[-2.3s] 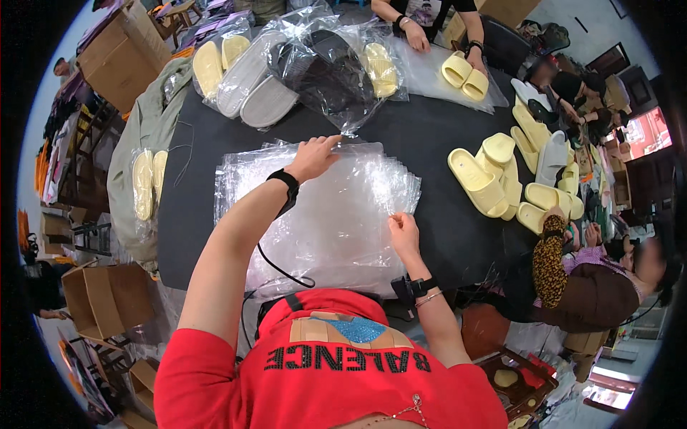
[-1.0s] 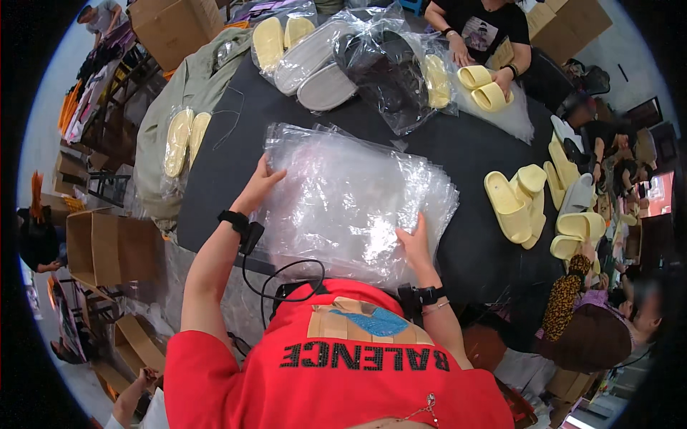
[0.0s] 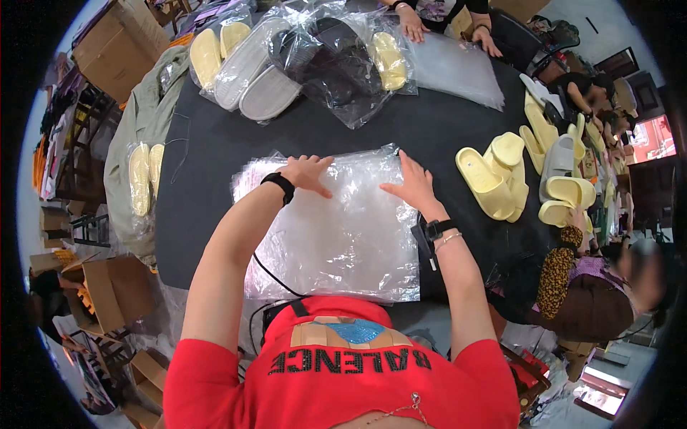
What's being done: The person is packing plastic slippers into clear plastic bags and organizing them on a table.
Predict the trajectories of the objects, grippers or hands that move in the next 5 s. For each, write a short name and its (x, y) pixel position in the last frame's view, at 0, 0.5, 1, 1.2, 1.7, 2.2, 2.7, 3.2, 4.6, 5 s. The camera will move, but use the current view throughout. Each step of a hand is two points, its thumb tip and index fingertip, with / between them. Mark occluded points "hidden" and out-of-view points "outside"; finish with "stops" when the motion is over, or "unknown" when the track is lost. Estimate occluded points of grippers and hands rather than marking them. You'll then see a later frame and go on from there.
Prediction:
stack of clear plastic bags: (331, 225) (323, 234) (327, 240) (326, 229) (324, 229) (323, 230) (327, 223) stops
left hand: (328, 198)/(330, 157) (312, 200)/(303, 173) (322, 205)/(313, 187) (320, 197)/(314, 165) (229, 235)/(218, 230) (264, 267)/(236, 243) (271, 264)/(238, 233) (283, 263)/(294, 258) (335, 131)/(346, 109) (350, 96)/(350, 96)
right hand: (386, 185)/(406, 152) (363, 188)/(373, 158) (375, 197)/(384, 176) (378, 187)/(397, 154) (431, 243)/(426, 236) (393, 263)/(420, 230) (361, 291)/(365, 252) (361, 291)/(366, 253) (363, 232)/(372, 203) (360, 230)/(369, 202)

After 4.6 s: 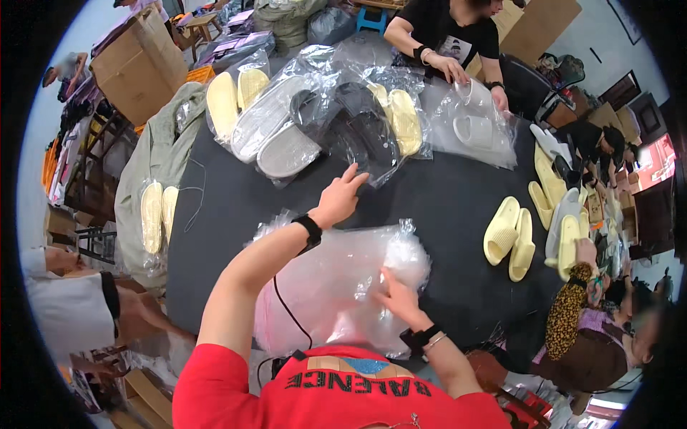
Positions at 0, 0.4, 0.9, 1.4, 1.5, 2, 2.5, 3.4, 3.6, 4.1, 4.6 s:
pair of black slippers: (346, 123) (347, 123) (323, 241) (328, 280) (328, 280) (330, 289) (332, 281) (314, 291) (304, 292) (201, 209) (346, 257)
clear plastic bag: (352, 131) (352, 127) (346, 219) (343, 276) (343, 278) (344, 282) (343, 280) (349, 282) (349, 282) (346, 275) (341, 286)
left hand: (353, 200)/(365, 179) (369, 163)/(370, 162) (286, 120)/(318, 138) (227, 252)/(233, 248) (234, 280)/(240, 277) (265, 328)/(273, 306) (324, 301)/(338, 286) (304, 302)/(316, 290) (290, 301)/(300, 292) (179, 243)/(185, 220) (340, 266)/(353, 258)
right hand: (374, 297)/(384, 270) (371, 295)/(382, 269) (378, 280)/(379, 266) (404, 292)/(402, 284) (404, 299)/(404, 291) (418, 307)/(417, 303) (427, 309)/(422, 307) (416, 314)/(418, 302) (426, 314)/(428, 306) (408, 324)/(409, 316) (400, 334)/(402, 329)

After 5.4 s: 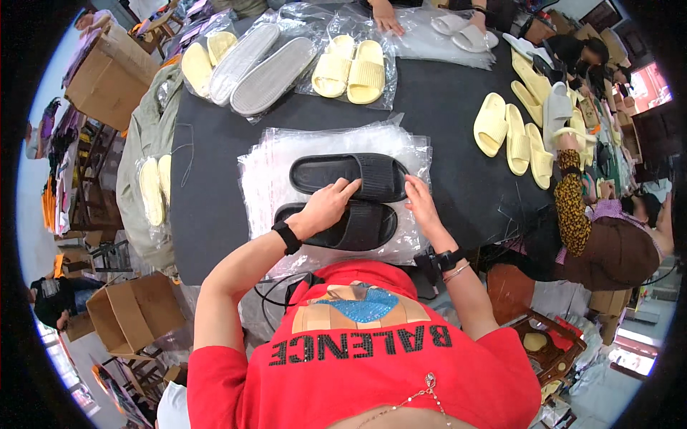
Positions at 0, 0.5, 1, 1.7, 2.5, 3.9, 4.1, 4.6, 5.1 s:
pair of black slippers: (343, 201) (340, 199) (477, 125) (511, 103) stops
pair of light grey slippers: (260, 70) (260, 70) (260, 70) (260, 70) (259, 70) (164, 62) (301, 146) (327, 174) (329, 170)
clear plastic bag: (265, 64) (265, 64) (265, 64) (265, 64) (267, 64) (167, 84) (297, 153) (335, 171) (338, 175)
left hand: (342, 203)/(357, 182) (343, 206)/(352, 198) (303, 206)/(310, 195) (316, 262)/(320, 224) (240, 108)/(230, 111) (153, 132)/(147, 113) (310, 223)/(325, 173) (257, 173)/(251, 166) (254, 177)/(255, 178)
right hand: (409, 181)/(406, 176) (381, 209)/(389, 190) (510, 148)/(517, 142) (375, 202)/(384, 168) (356, 235)/(351, 210) (355, 234)/(349, 211) (385, 203)/(377, 191) (402, 188)/(398, 186) (417, 190)/(412, 191)

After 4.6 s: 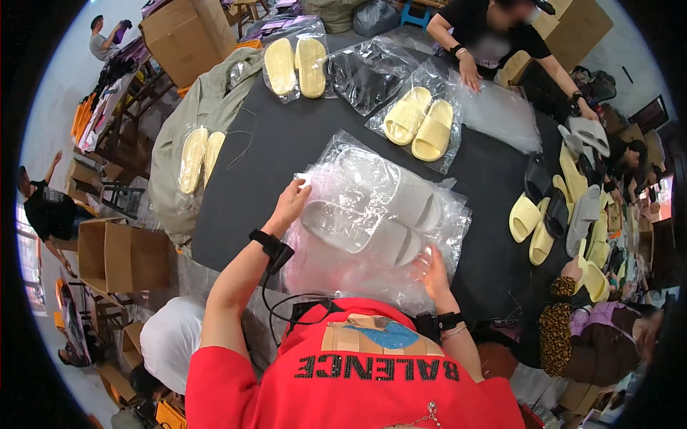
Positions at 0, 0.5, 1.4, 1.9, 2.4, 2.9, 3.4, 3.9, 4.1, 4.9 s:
pair of light grey slippers: (370, 212) (374, 210) (374, 215) (243, 156) (407, 234) (333, 165) (321, 232) (303, 163) (389, 198) (405, 239)
clear plastic bag: (378, 212) (382, 217) (390, 224) (391, 233) (364, 239) (382, 247) stops
left hand: (309, 188)/(303, 179) (307, 192)/(307, 192) (366, 217)/(373, 213) (234, 159)/(236, 143) (405, 241)/(414, 232) (340, 177)/(345, 171) (315, 240)/(325, 234) (297, 183)/(304, 167) (386, 210)/(397, 201) (419, 254)/(430, 247)
right hand: (434, 248)/(429, 244) (446, 253)/(441, 253) (433, 251)/(429, 253) (450, 262)/(450, 258) (428, 290)/(433, 281) (426, 293)/(433, 277) (435, 285)/(439, 271) (399, 296)/(409, 268) (383, 301)/(397, 271) (452, 287)/(472, 260)

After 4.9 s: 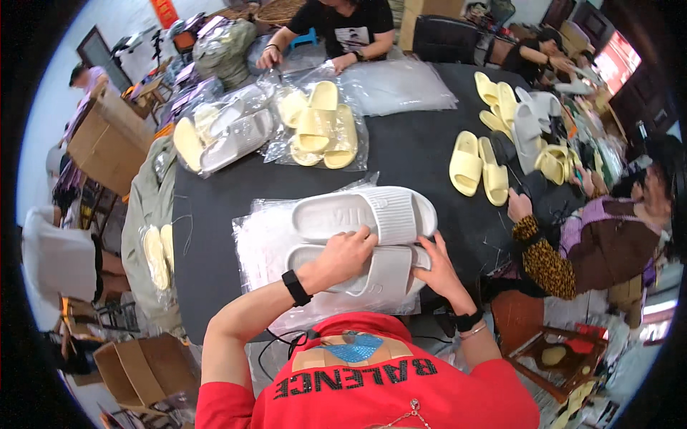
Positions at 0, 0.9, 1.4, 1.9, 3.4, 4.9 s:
pair of light grey slippers: (363, 245) (454, 139) stops
left hand: (362, 256)/(368, 244) (318, 272)/(323, 263) (267, 272)/(242, 261) (272, 279)/(239, 266) (323, 329)/(327, 299) (312, 322)/(307, 289)
right hand: (414, 269)/(421, 235) (445, 191)/(453, 180) (386, 233)/(404, 210) (398, 237)/(412, 222) (379, 263)/(400, 242) (353, 318)/(352, 288)

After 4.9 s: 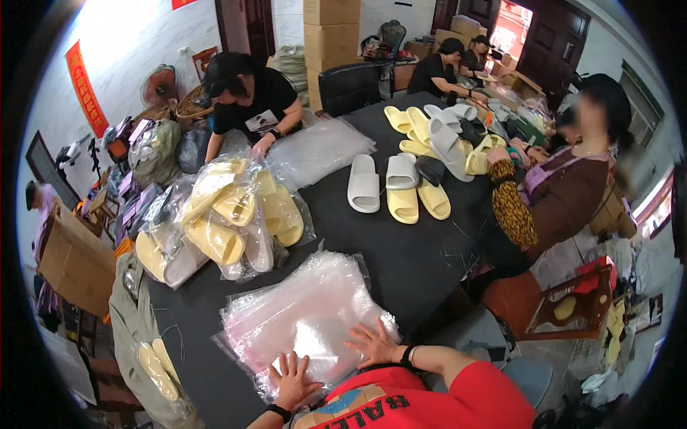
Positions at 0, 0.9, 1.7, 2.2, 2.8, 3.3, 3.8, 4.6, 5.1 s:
pair of yellow slippers: (215, 182) (215, 182) (211, 186) (208, 196) (280, 301) (290, 303) (316, 330) (297, 331) (280, 343)
clear plastic bag: (213, 180) (213, 180) (210, 184) (206, 197) (293, 309) (308, 308) (325, 318) (329, 309) (341, 305)
left hand: (324, 386)/(306, 360) (328, 383)/(322, 364) (229, 202)/(211, 178) (207, 236)/(204, 216) (280, 335)/(283, 321) (266, 312)/(263, 315) (295, 351)/(300, 333) (302, 345)/(300, 332) (285, 352)/(281, 341)
right hand: (360, 369)/(346, 343) (390, 351)/(372, 336) (341, 330)/(326, 310) (339, 327)/(327, 308) (379, 277)/(365, 283) (372, 296)/(371, 297) (372, 289)/(372, 292) (381, 290)/(379, 292) (395, 278)/(397, 283)

